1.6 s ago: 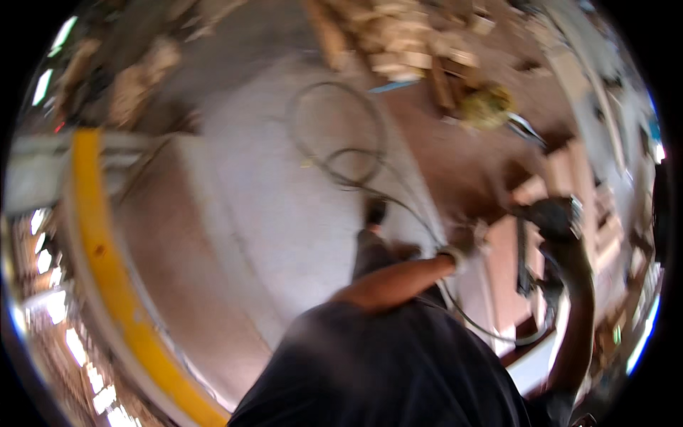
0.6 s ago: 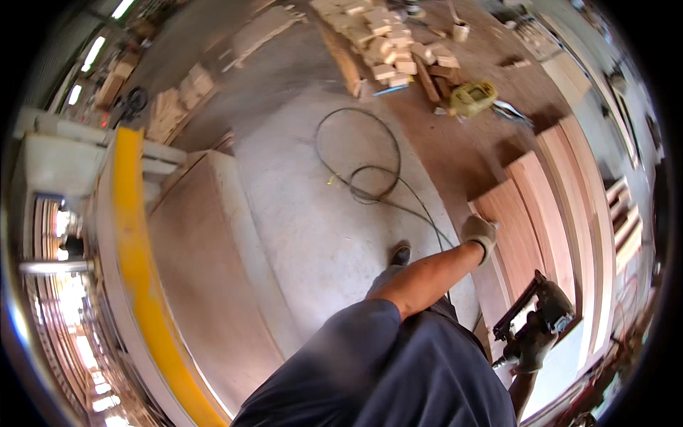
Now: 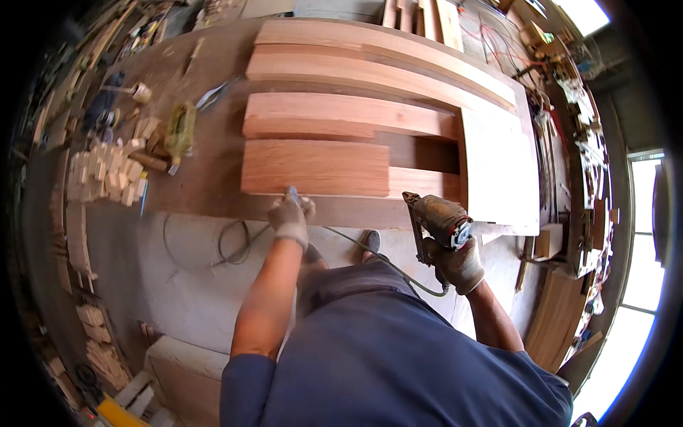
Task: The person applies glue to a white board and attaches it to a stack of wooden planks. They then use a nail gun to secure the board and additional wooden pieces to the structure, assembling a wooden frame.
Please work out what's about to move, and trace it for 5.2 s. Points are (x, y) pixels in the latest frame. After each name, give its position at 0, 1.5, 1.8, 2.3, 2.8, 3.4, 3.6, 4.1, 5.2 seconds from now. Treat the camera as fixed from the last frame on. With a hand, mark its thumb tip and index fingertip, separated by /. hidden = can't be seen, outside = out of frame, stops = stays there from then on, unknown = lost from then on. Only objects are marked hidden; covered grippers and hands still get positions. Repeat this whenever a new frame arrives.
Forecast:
pneumatic nail gun: (438, 224) (329, 145) (324, 133) hidden hidden hidden hidden hidden (346, 153)
left hand: (300, 186)/(301, 190) (321, 278)/(308, 269) (277, 335)/(271, 333) (252, 344)/(257, 344) (215, 349)/(220, 350) (201, 361)/(205, 361) (200, 358)/(202, 357) (180, 354)/(183, 353) (211, 317)/(217, 309)
right hand: (428, 240)/(429, 228) (350, 147)/(345, 131) (336, 124)/(337, 108) (274, 113)/(281, 100) (117, 321)/(116, 320) (84, 360)/(85, 358) (78, 372)/(78, 370) (83, 397)/(77, 397) (154, 375)/(155, 377)

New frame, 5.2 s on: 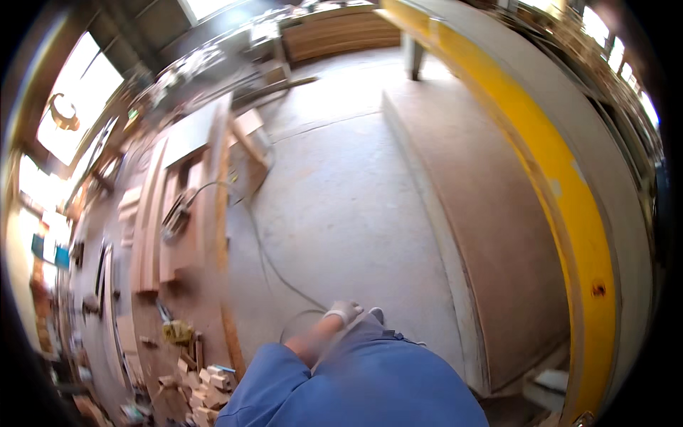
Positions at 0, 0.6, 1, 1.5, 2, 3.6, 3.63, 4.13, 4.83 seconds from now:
pneumatic nail gun: (176, 219) (176, 219) (176, 219) (174, 230) (172, 166) (185, 183) (185, 184) (183, 183) (188, 181)
left hand: (362, 307)/(357, 305) (306, 329)/(304, 334) (285, 315)/(287, 314) (212, 254)/(210, 256) (181, 224)/(175, 225) (181, 212)/(179, 214) stops
right hand: (504, 355)/(508, 352) (410, 198)/(412, 202) (242, 208)/(246, 208) (183, 230)/(178, 229) (176, 167)/(178, 168) (186, 185)/(192, 185) (187, 185)/(192, 185) (184, 184)/(191, 183) (191, 180)/(195, 182)

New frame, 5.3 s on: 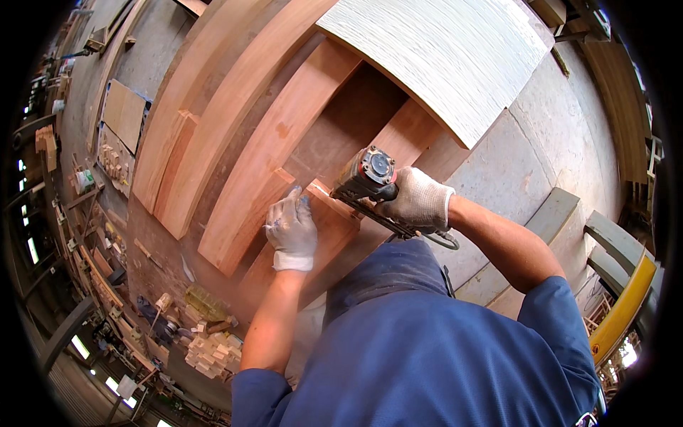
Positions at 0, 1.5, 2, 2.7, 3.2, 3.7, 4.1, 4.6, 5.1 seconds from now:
pneumatic nail gun: (371, 185) (387, 197) (399, 199) (446, 207) (406, 249) (226, 319) (245, 310) (240, 309) (233, 300)
right hand: (372, 206)/(381, 203) (384, 215)/(392, 216) (405, 225)/(404, 219) (445, 227)/(439, 214) (417, 237)/(410, 219) (238, 315)/(239, 307) (266, 316)/(271, 302) (461, 170)/(461, 160) (479, 126)/(474, 127)

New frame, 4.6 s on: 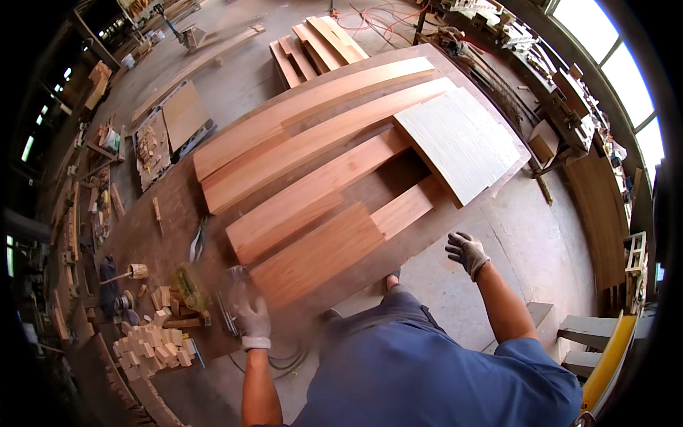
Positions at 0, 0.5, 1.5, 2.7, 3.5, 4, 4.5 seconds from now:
pneumatic nail gun: (235, 299) (238, 283) stops
short wooden board with one white glued face: (438, 155) (438, 155) (432, 165) (265, 216) (277, 218) stops
left hand: (258, 304)/(241, 286) (340, 285)/(310, 231) (412, 123)/(397, 118) (224, 252)/(219, 245) (237, 248)/(236, 251) stops
right hand: (449, 235)/(449, 234) (464, 205)/(461, 206) (459, 227)/(428, 239) (345, 199)/(308, 160) (351, 209)/(323, 170) (344, 208)/(324, 174) (345, 205)/(326, 172)

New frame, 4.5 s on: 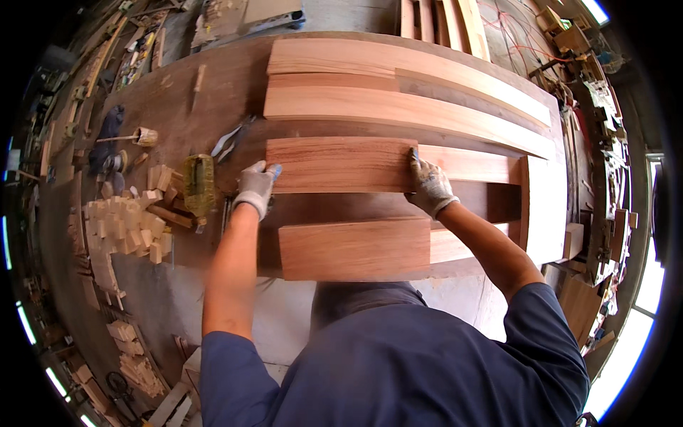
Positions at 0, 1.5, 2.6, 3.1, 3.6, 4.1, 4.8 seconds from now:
pneumatic nail gun: (232, 211) (405, 202) (450, 167) (456, 163) stops
short wooden board with one white glued face: (341, 164) (355, 160) (350, 167) (353, 165) (349, 160) (343, 162) (334, 161)
left hand: (279, 167)/(266, 163) (393, 249)/(392, 217) (334, 151)/(319, 144) (335, 156)/(322, 145) (334, 158)/(321, 144) (340, 160)/(324, 146) (287, 167)/(280, 159)
right hand: (409, 190)/(416, 149) (402, 227)/(390, 229) (441, 191)/(462, 168) (387, 164)/(402, 153) (379, 162)/(398, 153) (385, 161)/(399, 150) (387, 160)/(403, 148)

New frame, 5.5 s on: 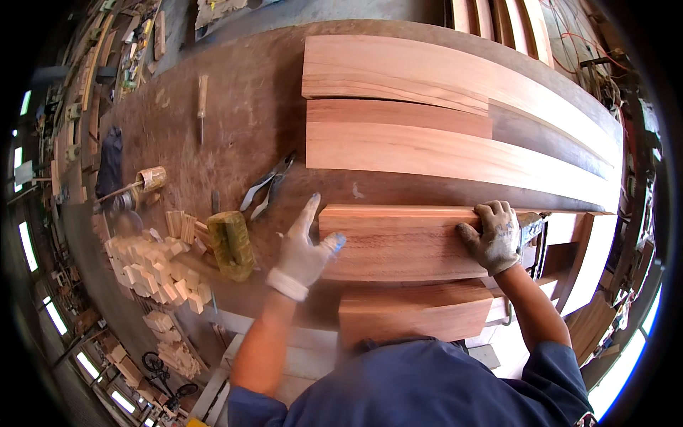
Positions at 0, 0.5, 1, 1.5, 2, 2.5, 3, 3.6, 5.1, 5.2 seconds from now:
pneumatic nail gun: (530, 235) (530, 235) (530, 235) (525, 224) (581, 243) (290, 194) (291, 209) (288, 212) (294, 248) (294, 248)
short wooden board with one white glued face: (403, 244) (408, 245) (407, 242) (416, 238) (412, 244) (395, 249) (392, 256) (389, 257) (388, 272) (388, 272)
left hand: (340, 235)/(321, 203) (336, 233)/(330, 203) (340, 228)/(331, 199) (347, 224)/(342, 199) (349, 229)/(320, 203) (356, 229)/(327, 206) (362, 231)/(331, 205) (361, 231)/(328, 205) (363, 255)/(333, 238) (363, 255)/(333, 238)
right hand: (462, 227)/(478, 213) (456, 222)/(476, 214) (462, 217)/(480, 206) (508, 258)/(538, 232) (563, 269)/(567, 257) (329, 233)/(329, 210) (311, 227)/(325, 218) (311, 225)/(323, 224) (311, 268)/(324, 256) (312, 267)/(324, 255)

